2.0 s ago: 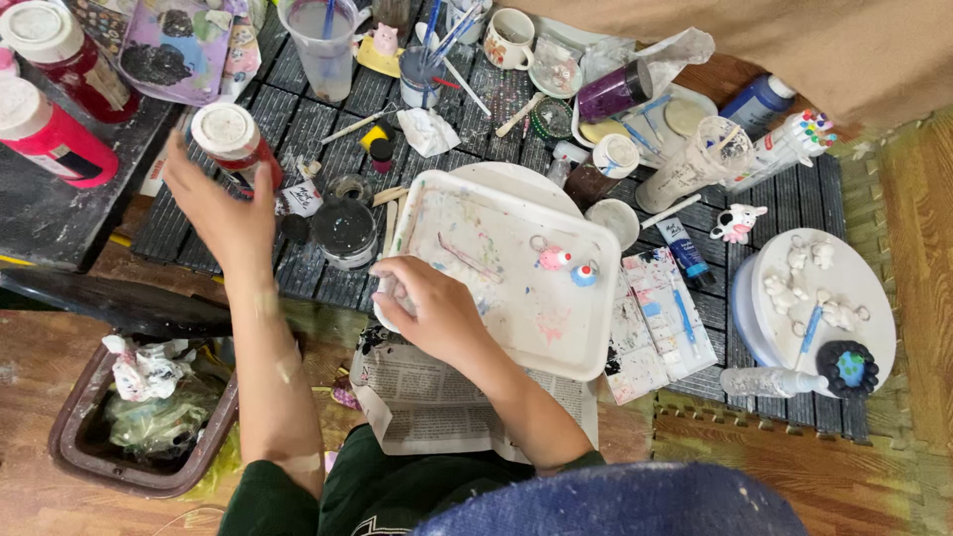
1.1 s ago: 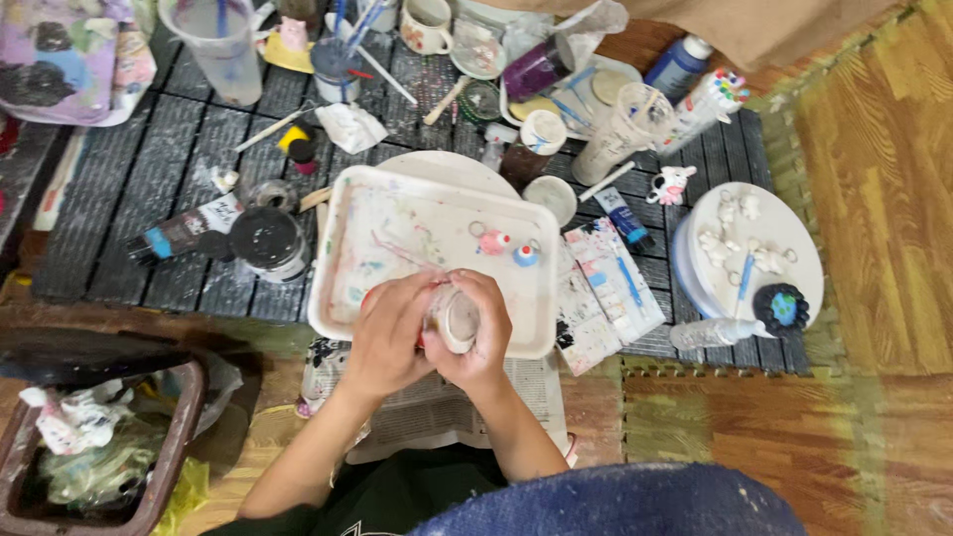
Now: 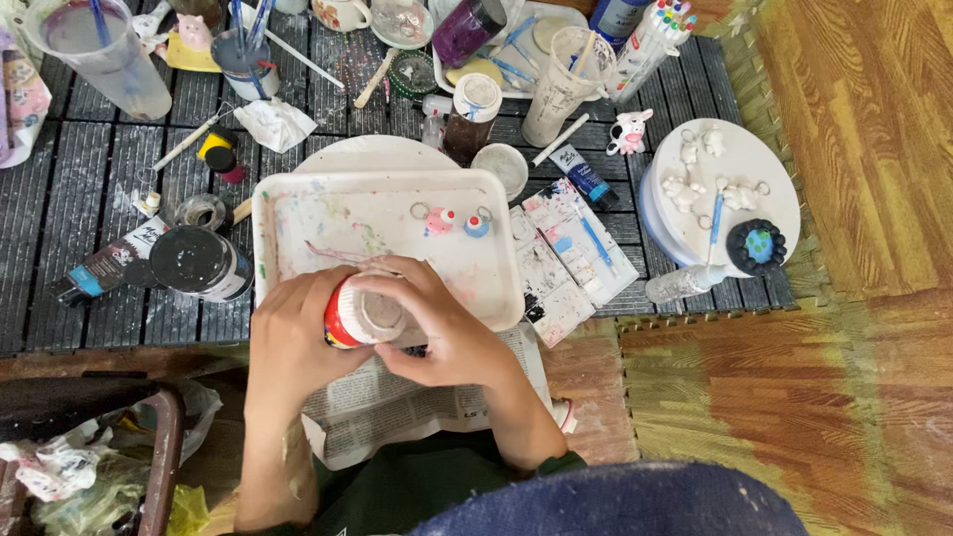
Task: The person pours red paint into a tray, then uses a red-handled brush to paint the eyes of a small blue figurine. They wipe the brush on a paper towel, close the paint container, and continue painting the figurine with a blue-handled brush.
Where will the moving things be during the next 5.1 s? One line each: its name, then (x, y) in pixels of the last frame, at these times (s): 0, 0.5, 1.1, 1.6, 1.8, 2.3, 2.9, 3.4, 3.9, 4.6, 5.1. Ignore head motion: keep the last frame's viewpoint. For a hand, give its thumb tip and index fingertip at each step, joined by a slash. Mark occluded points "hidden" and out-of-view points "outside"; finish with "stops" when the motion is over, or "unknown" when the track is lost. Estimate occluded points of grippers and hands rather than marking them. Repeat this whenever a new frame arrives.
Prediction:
red paint jar: (343, 317) (344, 324) (346, 318) (350, 311) (353, 308) (359, 320) (348, 322) (346, 322) (343, 323) (363, 329) (367, 324)
white jar lid with red paint inside: (372, 310) (383, 324) (384, 315) (387, 307) (393, 304) (399, 321) (385, 323) (382, 322) (380, 323) (399, 326) (404, 328)
left hand: (374, 332)/(352, 273) (376, 355)/(365, 285) (364, 343)/(364, 279) (371, 343)/(364, 274) (378, 341)/(366, 270) (381, 350)/(376, 279) (378, 356)/(367, 286) (378, 352)/(365, 285) (375, 351)/(362, 285) (374, 345)/(379, 292) (379, 352)/(390, 285)
right hand: (375, 352)/(361, 288) (373, 360)/(354, 318) (373, 356)/(371, 287) (377, 350)/(393, 275) (387, 350)/(399, 284) (394, 359)/(383, 303) (491, 226)/(498, 219) (481, 226)/(495, 224) (499, 213)/(503, 208) (410, 353)/(380, 327) (387, 372)/(396, 291)

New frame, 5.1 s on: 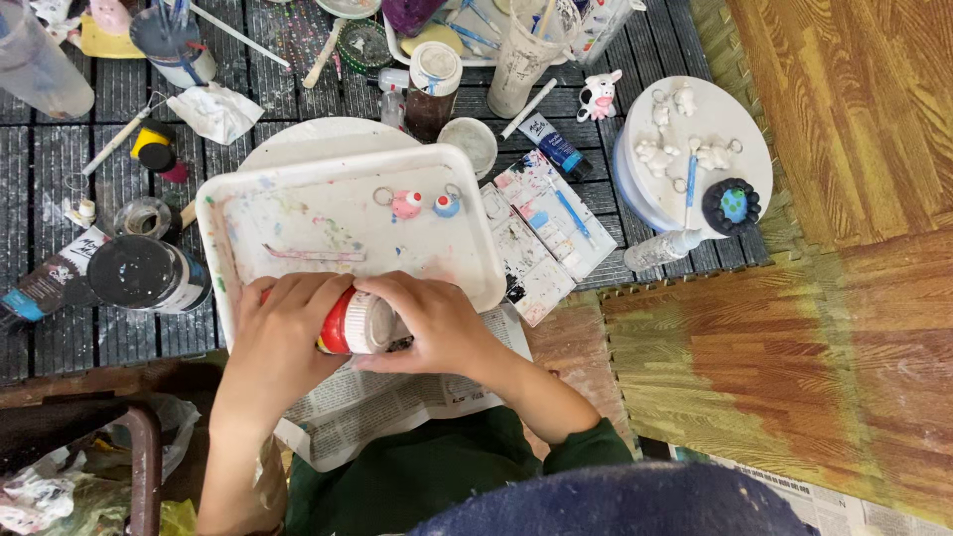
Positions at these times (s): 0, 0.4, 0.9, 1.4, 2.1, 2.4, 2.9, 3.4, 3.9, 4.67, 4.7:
red paint jar: (332, 322) (318, 306) (180, 300) (70, 319) (97, 287) (100, 289) (97, 289) (172, 296) (279, 275) (299, 283) (299, 284)
white jar lid with red paint inside: (371, 322) (433, 294) (413, 273) (417, 288) stops
red-handled paintbrush: hidden hidden (126, 34) (126, 34) (160, 38) (174, 30) (224, 8) (271, 91) (439, 258) (423, 260) (411, 261)
left hand: (348, 348)/(350, 279) (341, 336)/(316, 267) (257, 291)/(171, 257) (157, 297)/(38, 288) (170, 271)/(63, 256) (170, 271)/(63, 257) (170, 276)/(60, 262) (216, 293)/(131, 259) (309, 278)/(259, 228) (318, 292)/(293, 243) (317, 293)/(295, 244)
right hand: (359, 368)/(358, 284) (414, 326)/(432, 273) (412, 298)/(421, 233) (312, 148)/(309, 121) (211, 46)/(193, 31) (218, 47)/(198, 15) (274, 3)/(282, 3) (388, 72)/(379, 79) (536, 269)/(526, 269) (463, 305)/(464, 299) (454, 309)/(454, 303)

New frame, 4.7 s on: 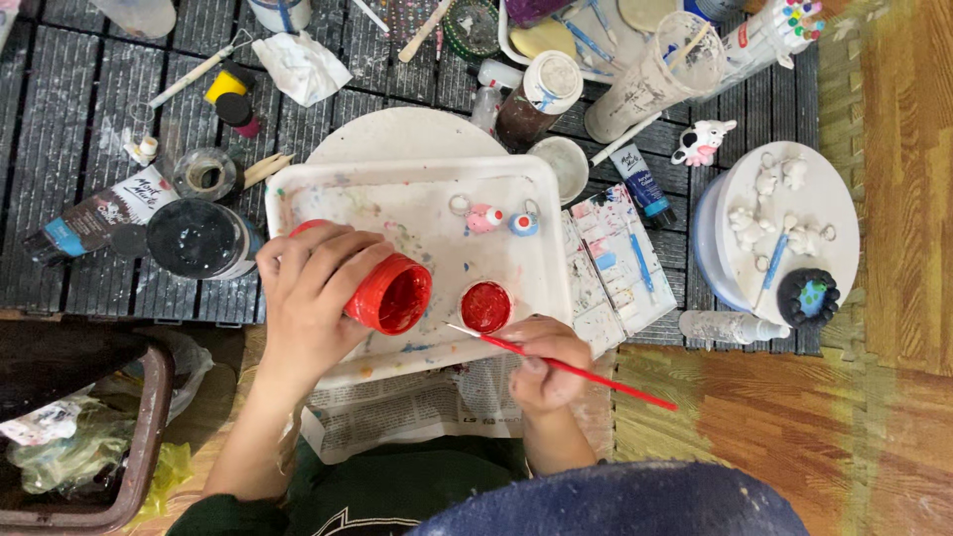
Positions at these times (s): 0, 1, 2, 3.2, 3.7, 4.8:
red-handled paintbrush: (563, 366) (502, 309) (489, 301) (616, 277) (625, 260) (623, 253)
right hand: (528, 351)/(529, 342) (476, 299)/(476, 292) (455, 293)/(461, 290) (569, 254)/(575, 250) (563, 249)/(564, 251) (562, 249)/(562, 249)

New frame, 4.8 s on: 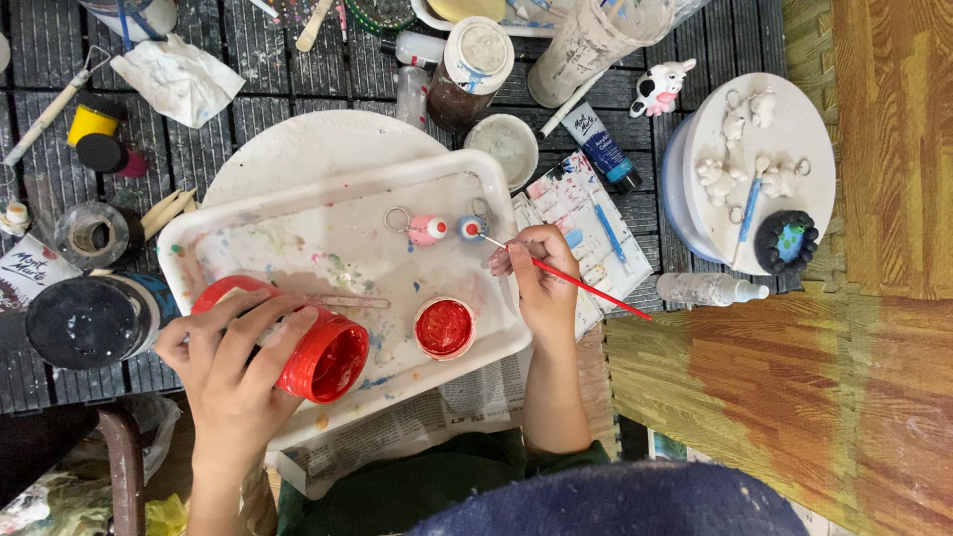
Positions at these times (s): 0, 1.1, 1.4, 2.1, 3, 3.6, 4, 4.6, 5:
red paint jar: (292, 345) (364, 384) (383, 390) (380, 385) (362, 382) (369, 378) stops
red-handled paintbrush: (567, 277) (674, 336) (668, 323) (673, 322) (666, 336) (694, 333) (705, 336) (698, 325) (692, 320)
left hand: (313, 350)/(305, 314) (389, 373)/(366, 349) (401, 372)/(383, 355) (398, 365)/(376, 352) (375, 357)/(349, 356) (394, 368)/(362, 348) (398, 364)/(370, 338) stops
right hand: (516, 244)/(516, 243) (660, 313)/(658, 314) (661, 306)/(651, 304) (654, 297)/(656, 296) (644, 306)/(652, 303) (674, 311)/(672, 311) (689, 318)/(684, 313) (672, 302)/(672, 299) (669, 304)/(661, 300)

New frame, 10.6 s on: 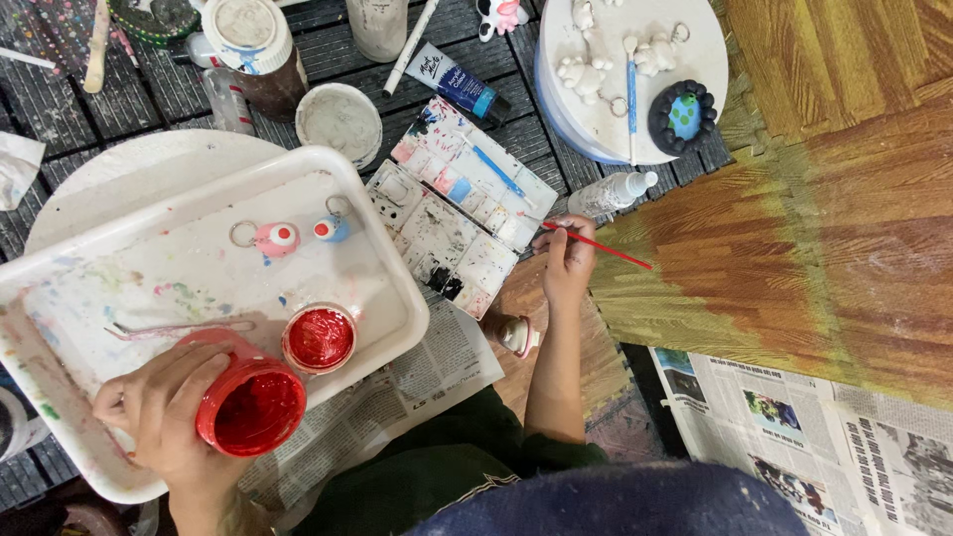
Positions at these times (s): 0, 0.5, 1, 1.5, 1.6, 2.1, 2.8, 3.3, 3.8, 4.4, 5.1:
red paint jar: (243, 396) (242, 383) (228, 380) (221, 384) (222, 384) (218, 382) (270, 373) stops
red-handled paintbrush: (588, 241) (597, 265) (401, 373) (386, 369) (392, 363) (410, 302) (590, 236) stops
left hand: (272, 380)/(223, 364) (286, 375)/(235, 347) (283, 380)/(236, 344) (271, 377)/(236, 349) (276, 379)/(234, 350) (270, 377)/(230, 347) (301, 363)/(265, 343) stops
right hand: (560, 227)/(561, 221) (569, 252)/(564, 253) (327, 370)/(328, 363) (312, 371)/(317, 365) (317, 369)/(321, 363) (378, 319)/(373, 319) (560, 230)/(564, 226) stops

